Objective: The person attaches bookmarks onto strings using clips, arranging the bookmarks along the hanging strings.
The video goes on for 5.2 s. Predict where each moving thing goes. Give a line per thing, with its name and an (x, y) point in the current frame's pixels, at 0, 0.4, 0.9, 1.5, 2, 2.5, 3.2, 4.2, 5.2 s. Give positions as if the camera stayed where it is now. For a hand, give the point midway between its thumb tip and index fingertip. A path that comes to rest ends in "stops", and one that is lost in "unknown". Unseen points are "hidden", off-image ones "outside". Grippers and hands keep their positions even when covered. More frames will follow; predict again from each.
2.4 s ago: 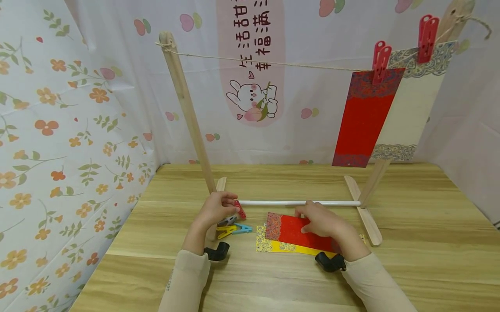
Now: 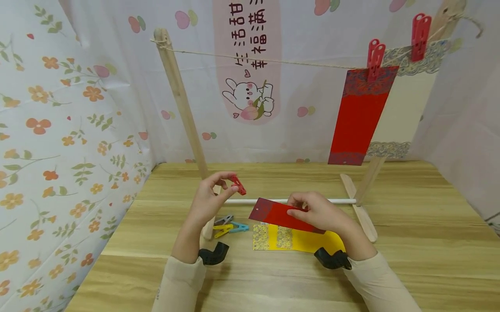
red bookmark: (286, 216) (287, 206) (296, 197) (311, 182) (320, 163) (323, 143) (326, 132) (326, 124) (329, 116)
red clothespin: (238, 185) (244, 178) (252, 167) (258, 144) (277, 113) (292, 89) (310, 62) (322, 57) (322, 65)
left hand: (241, 182) (244, 175) (254, 164) (260, 141) (281, 111) (294, 85) (313, 56) (326, 49) (327, 54)
right hand: (292, 215) (296, 207) (302, 194) (320, 179) (330, 158) (334, 137) (340, 123) (340, 117) (343, 112)

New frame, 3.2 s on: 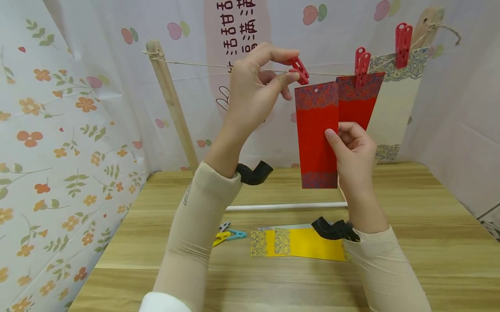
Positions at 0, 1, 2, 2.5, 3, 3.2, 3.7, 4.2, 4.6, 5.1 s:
red bookmark: (318, 137) (317, 129) (320, 121) (319, 125) (318, 130) (318, 130) (309, 132) stops
red clothespin: (300, 70) (310, 65) (311, 72) (315, 77) stops
left hand: (302, 64) (314, 57) (316, 62) (321, 66) (321, 67) (322, 65) (314, 72) (304, 114) (276, 148) (248, 175)
right hand: (331, 128) (331, 121) (334, 116) (334, 119) (334, 123) (334, 126) (342, 143) (338, 161) (317, 178) (300, 203)

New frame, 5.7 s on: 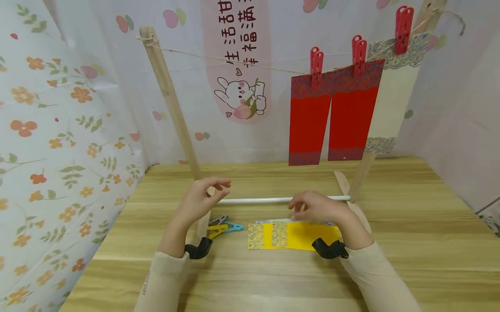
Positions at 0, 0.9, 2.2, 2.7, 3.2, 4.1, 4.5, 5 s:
yellow bookmark: (311, 236) (309, 237) (310, 237) (310, 234) (309, 233) (309, 233) (307, 231) (301, 229)
blue clothespin: (234, 227) (234, 227) (233, 229) (233, 228) (235, 224) (235, 224) (235, 221) (233, 216)
left hand: (233, 187) (232, 218) (233, 233) (232, 231) (234, 227) (238, 225) (236, 223) (234, 219)
right hand: (292, 215) (291, 236) (291, 237) (289, 232) (288, 224) (287, 224) (286, 221) (282, 218)

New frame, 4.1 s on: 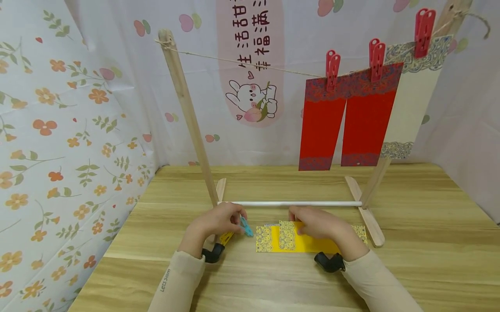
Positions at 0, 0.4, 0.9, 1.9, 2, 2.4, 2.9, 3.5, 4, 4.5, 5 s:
yellow bookmark: (320, 238) (319, 236) (313, 233) (304, 226) (303, 225) (299, 221) (299, 195) (298, 164) (296, 149) (291, 140) (290, 125)
blue clothespin: (246, 226) (246, 224) (245, 219) (247, 211) (246, 210) (242, 198) (243, 171) (242, 141) (247, 116) (250, 91) (257, 80)
left hand: (247, 228) (245, 226) (244, 221) (248, 214) (247, 213) (242, 200) (244, 173) (243, 141) (245, 115) (247, 88) (253, 79)
right hand: (297, 229) (295, 225) (292, 222) (289, 211) (289, 210) (290, 203) (302, 171) (310, 134) (310, 120) (310, 111) (310, 97)

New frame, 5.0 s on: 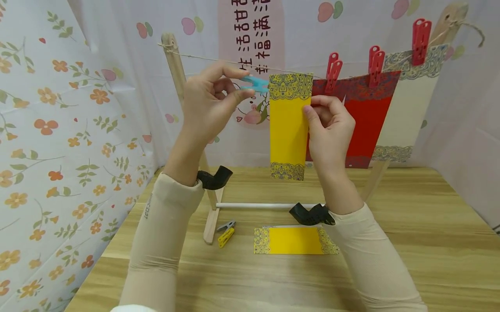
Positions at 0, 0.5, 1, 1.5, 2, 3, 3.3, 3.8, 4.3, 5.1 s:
yellow bookmark: (289, 128) (288, 129) (290, 125) (291, 125) (291, 126) (282, 133) (278, 130) stops
blue clothespin: (257, 84) (272, 70) (278, 70) (280, 75) (280, 81) (283, 83) (284, 78) stops
left hand: (254, 82) (270, 67) (279, 67) (283, 70) (285, 74) (283, 73) (272, 89) (256, 149) (234, 182) (221, 232)
right hand: (310, 101) (309, 104) (310, 103) (309, 104) (308, 105) (307, 125) (318, 138) (304, 171) (287, 204) (282, 233)

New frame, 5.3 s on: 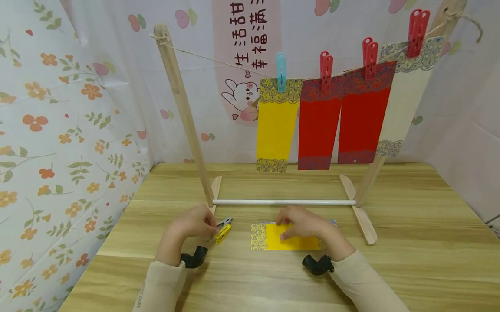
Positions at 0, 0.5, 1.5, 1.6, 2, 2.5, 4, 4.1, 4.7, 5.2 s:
yellow bookmark: (291, 238) (291, 238) (290, 238) (290, 238) (290, 238) (288, 236) (282, 228) (282, 227) (273, 218) (269, 199)
yellow clothespin: (223, 232) (227, 235) (231, 229) (233, 228) (233, 225) (232, 222) (233, 202) (233, 201) (225, 183) (219, 154)
left hand: (218, 235) (220, 240) (229, 230) (231, 229) (237, 219) (235, 217) (236, 202) (235, 201) (226, 181) (217, 153)
right hand: (281, 234) (284, 240) (285, 239) (285, 239) (285, 239) (285, 238) (276, 217) (276, 217) (274, 208) (275, 190)

